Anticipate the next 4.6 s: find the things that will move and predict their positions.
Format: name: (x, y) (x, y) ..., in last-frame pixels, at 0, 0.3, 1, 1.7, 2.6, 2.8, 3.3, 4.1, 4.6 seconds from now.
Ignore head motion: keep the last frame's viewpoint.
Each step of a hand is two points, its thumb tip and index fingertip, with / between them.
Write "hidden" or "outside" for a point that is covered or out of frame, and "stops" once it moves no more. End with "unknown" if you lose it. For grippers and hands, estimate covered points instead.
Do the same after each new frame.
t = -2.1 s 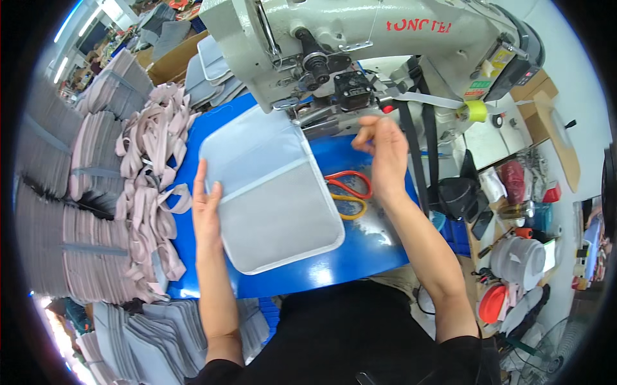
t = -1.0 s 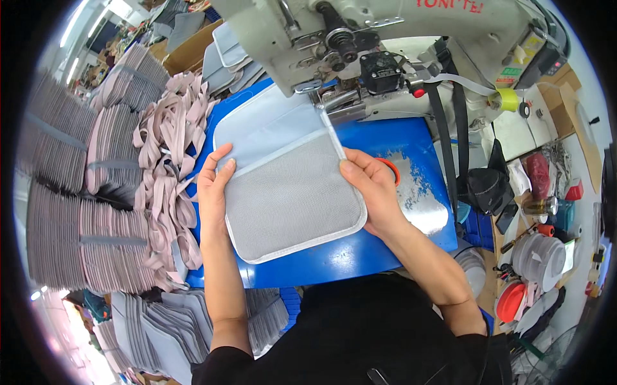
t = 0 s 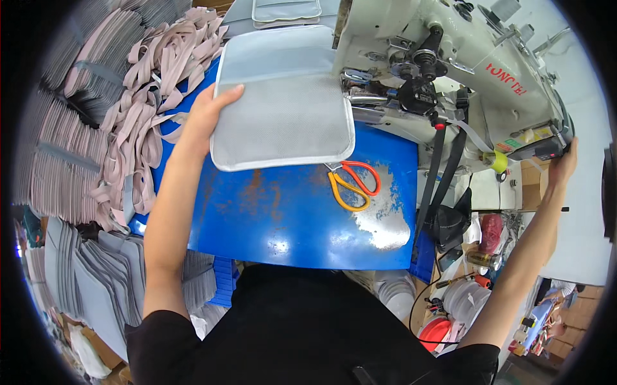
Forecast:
gray mesh-pocket panel with pink backing: (281, 101) (229, 129) (236, 142) (257, 165) (257, 165) (257, 165) (250, 143) (262, 204) (266, 186)
plain light blue-gray fabric panel: hidden hidden hidden hidden (226, 232) (275, 242) (262, 208) (264, 247) (264, 229)
scissors with red and yellow handles: (347, 179) (347, 179) (329, 175) (374, 159) (392, 168) stops
left hand: (241, 88)/(246, 86) (198, 139)/(201, 132) (198, 149)/(202, 141) (131, 265)/(128, 247) (154, 148)/(160, 147) (224, 182)/(219, 191) (228, 147)/(227, 146) (224, 207)/(216, 203) (224, 173)/(217, 173)
right hand: (576, 139)/(566, 128) (555, 170)/(556, 167) (314, 201)/(329, 159) (379, 178)/(378, 157) (257, 213)/(256, 191) (293, 192)/(307, 200) (284, 161)/(289, 157) (326, 215)/(347, 212) (317, 210)/(332, 206)

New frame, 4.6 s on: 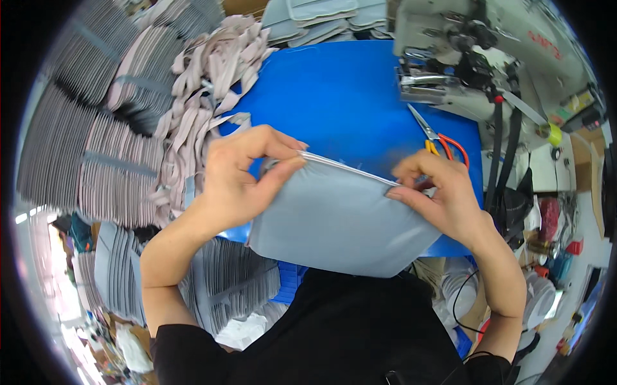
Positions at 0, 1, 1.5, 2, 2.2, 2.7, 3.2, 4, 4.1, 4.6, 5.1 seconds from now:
gray mesh-pocket panel with pink backing: (347, 167) hidden hidden (400, 128) (409, 135) (391, 121) (376, 110) (349, 101) (349, 104) (363, 125) (380, 125)
plain light blue-gray fabric panel: (342, 217) (355, 131) (363, 114) (364, 87) (366, 91) (354, 69) (335, 67) (340, 58) (337, 59) (360, 62) (315, 42)
left hand: (297, 162)/(291, 162) (387, 48)/(397, 38) (386, 132)/(393, 100) (380, 127)/(391, 108) (388, 136)/(394, 126) (392, 107)/(403, 103) (368, 107)/(364, 94) (372, 145)/(368, 139) (385, 154)/(385, 145) (334, 86)/(385, 81) (357, 93)/(388, 78)
right hand: (394, 194)/(407, 189) (407, 108)/(400, 116) (411, 114)/(403, 118) (399, 115)/(404, 124) (398, 133)/(401, 138) (398, 103)/(393, 104) (400, 88)/(396, 97) (398, 96)/(397, 100) (392, 104)/(392, 102) (397, 112)/(391, 103) (398, 101)/(391, 95)

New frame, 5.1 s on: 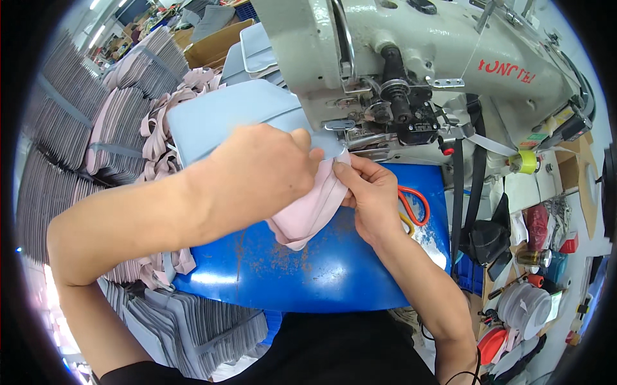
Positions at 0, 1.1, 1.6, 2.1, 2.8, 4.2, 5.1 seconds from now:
gray mesh-pocket panel with pink backing: (307, 207) hidden hidden (280, 184) (282, 208) (357, 258) hidden
plain light blue-gray fabric panel: (241, 120) (290, 194) (275, 163) (264, 149) (308, 146) (289, 213) (289, 193)
left hand: (282, 175)/(317, 148) (337, 237)/(349, 224) (332, 187)/(341, 177) (303, 197)/(312, 171) (266, 164)/(318, 152) (346, 193)/(346, 161) (340, 247)/(353, 234)
right hand: (336, 165)/(332, 157) (351, 226)/(349, 210) (342, 173)/(336, 167) (338, 154)/(340, 155) (339, 180)/(333, 161) (345, 200)/(344, 174) (353, 221)/(344, 206)

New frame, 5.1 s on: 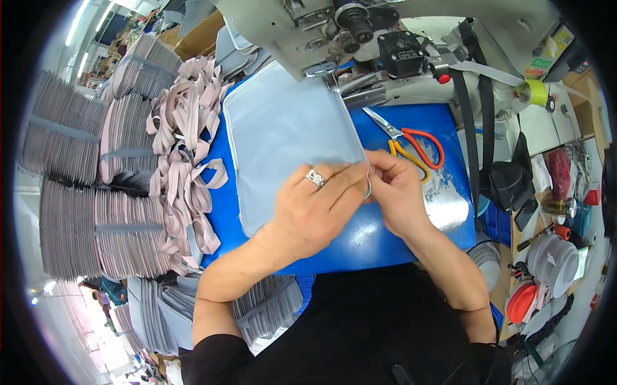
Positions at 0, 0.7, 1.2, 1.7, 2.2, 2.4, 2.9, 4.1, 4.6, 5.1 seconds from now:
gray mesh-pocket panel with pink backing: hidden (302, 147) (287, 161) (310, 129) (320, 213) (350, 197) (356, 153) (313, 139) (307, 143) hidden
plain light blue-gray fabric panel: (289, 149) (291, 108) (288, 103) (241, 86) (249, 133) (261, 148) (293, 154) (277, 108) (254, 114) (234, 125)
left hand: (349, 196)/(359, 180) (267, 139)/(293, 102) (270, 141)/(313, 118) (280, 121)/(304, 98) (315, 152)/(312, 133) (331, 148)/(330, 116) (338, 188)/(340, 150) (293, 139)/(317, 100) (294, 131)/(324, 110) (305, 119)/(319, 101)
right hand: (361, 168)/(349, 155) (330, 105)/(331, 105) (342, 126)/(340, 114) (336, 108)/(335, 105) (337, 110)/(333, 104) (339, 115)/(334, 108) (365, 171)/(359, 150) (325, 110)/(332, 104) (338, 122)/(335, 109) (335, 110)/(335, 109)

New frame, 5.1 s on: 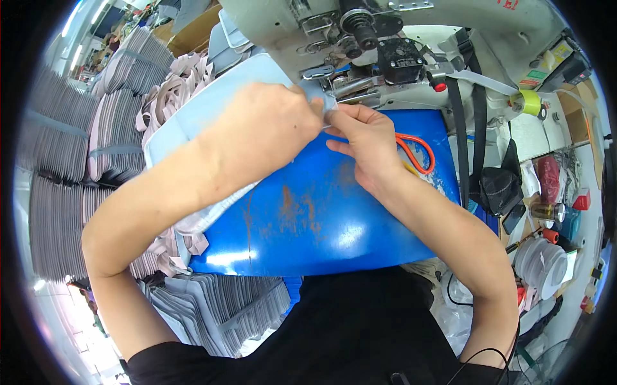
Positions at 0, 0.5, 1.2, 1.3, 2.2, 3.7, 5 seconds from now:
gray mesh-pocket panel with pink backing: hidden hidden hidden hidden hidden (293, 176) (279, 205)
plain light blue-gray fabric panel: (227, 125) (247, 171) (306, 186) (302, 191) (288, 171) (264, 118) (242, 160)
scissors with red and yellow handles: (413, 154) (413, 154) (413, 154) (413, 154) (413, 154) (413, 154) (320, 166)
left hand: (299, 121)/(314, 104) (319, 134)/(326, 113) (247, 188)/(241, 170) (243, 198)/(234, 177) (225, 168)/(225, 146) (220, 128)/(220, 110) (229, 181)/(219, 163)
right hand: (329, 113)/(329, 113) (329, 110)/(330, 108) (345, 148)/(336, 137) (350, 145)/(336, 137) (401, 116)/(395, 127) unknown

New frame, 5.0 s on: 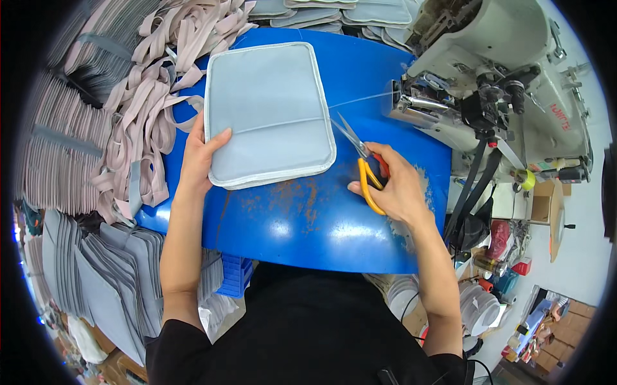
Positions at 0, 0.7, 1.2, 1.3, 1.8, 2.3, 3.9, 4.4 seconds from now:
plain light blue-gray fabric panel: (268, 114) outside outside outside outside outside hidden hidden
scissors with red and yellow handles: (366, 159) (396, 185) (399, 165) (397, 163) (392, 166) (388, 180) (398, 173) (398, 173)
pink zipper strip loop: hidden hidden hidden hidden (105, 103) (103, 95) (302, 171) (265, 129)
left hand: (232, 131)/(222, 106) outside (278, 145)/(285, 137) (232, 142)/(234, 136) (87, 92)/(85, 98) (70, 64)/(79, 45) unknown
right hand: (353, 188)/(370, 152) (381, 193)/(400, 169) (398, 179)/(407, 159) (400, 178)/(408, 155) (400, 183)/(406, 163) (356, 175)/(362, 149) (343, 194)/(323, 170) (334, 202)/(329, 200)

